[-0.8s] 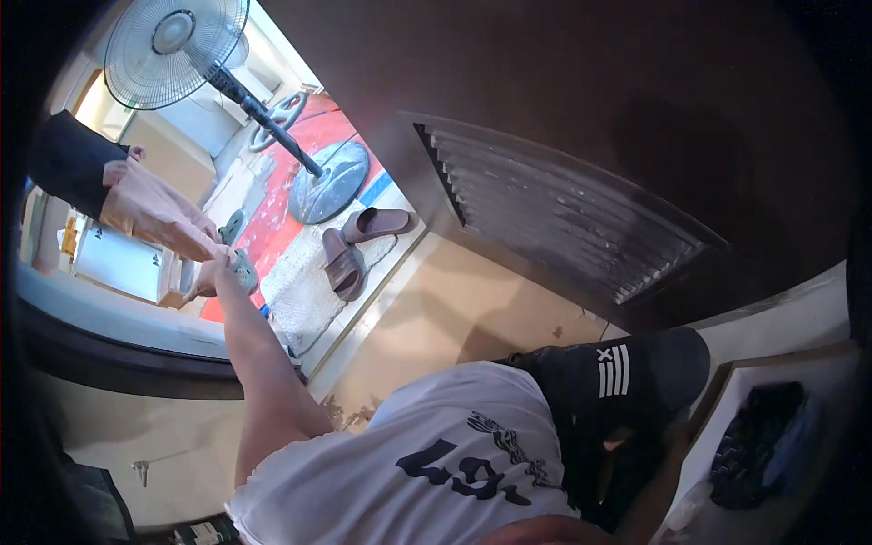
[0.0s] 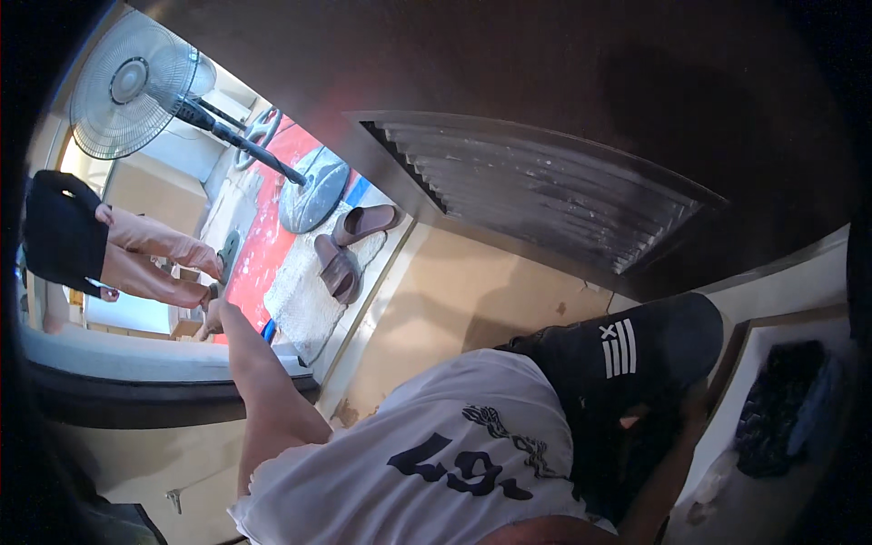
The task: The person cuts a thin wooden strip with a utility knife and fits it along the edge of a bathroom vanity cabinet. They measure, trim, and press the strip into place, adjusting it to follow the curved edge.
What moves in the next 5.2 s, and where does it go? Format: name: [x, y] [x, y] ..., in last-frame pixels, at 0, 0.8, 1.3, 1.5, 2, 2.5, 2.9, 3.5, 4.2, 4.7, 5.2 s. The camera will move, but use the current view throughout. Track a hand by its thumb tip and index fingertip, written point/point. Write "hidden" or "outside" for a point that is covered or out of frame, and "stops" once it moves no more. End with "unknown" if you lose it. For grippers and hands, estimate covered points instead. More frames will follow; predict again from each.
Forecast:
left hand: [212, 302]/[205, 329] [241, 309]/[230, 327] [419, 325]/[390, 294] [446, 345]/[419, 304] [443, 344]/[419, 303] [446, 345]/[422, 304] [449, 341]/[427, 300] [444, 345]/[422, 304] [439, 346]/[417, 308] [443, 321]/[443, 304] [674, 370]/[684, 359]
right hand: [693, 392]/[698, 391] [693, 399]/[697, 398] [694, 400]/[699, 400] [692, 401]/[697, 401] [689, 402]/[694, 401] [687, 403]/[701, 396] [718, 409]/[720, 409] [689, 401]/[698, 399] [687, 400]/[694, 399] [676, 382]/[678, 391] [669, 382]/[674, 385]

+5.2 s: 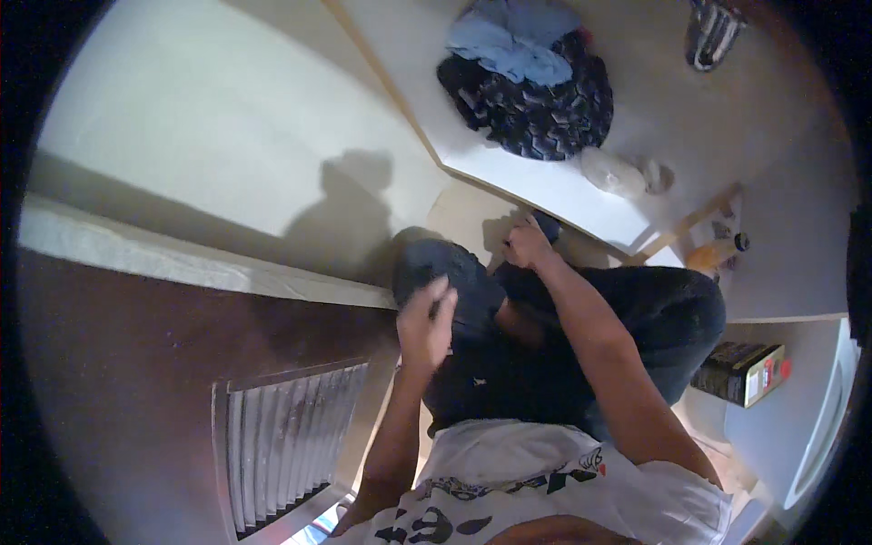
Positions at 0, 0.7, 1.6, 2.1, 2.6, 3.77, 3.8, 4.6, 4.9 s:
thin wooden edging strip: [559, 222] [554, 221] [571, 210] [555, 201] [551, 209] [534, 201] [534, 201] [534, 201] [557, 223]
left hand: [452, 295]/[442, 281] [429, 179]/[443, 180] [437, 172]/[451, 169] [435, 158]/[443, 153] [434, 164]/[445, 159] [448, 218]/[455, 211] [456, 231]/[465, 224] [443, 246]/[444, 238] [436, 156]/[407, 151]
right hand: [503, 249]/[509, 240] [511, 252]/[513, 252] [516, 254]/[514, 242] [533, 237]/[537, 232] [516, 244]/[519, 238] [521, 231]/[527, 220] [524, 232]/[529, 219] [525, 240]/[529, 215] [515, 250]/[523, 235]

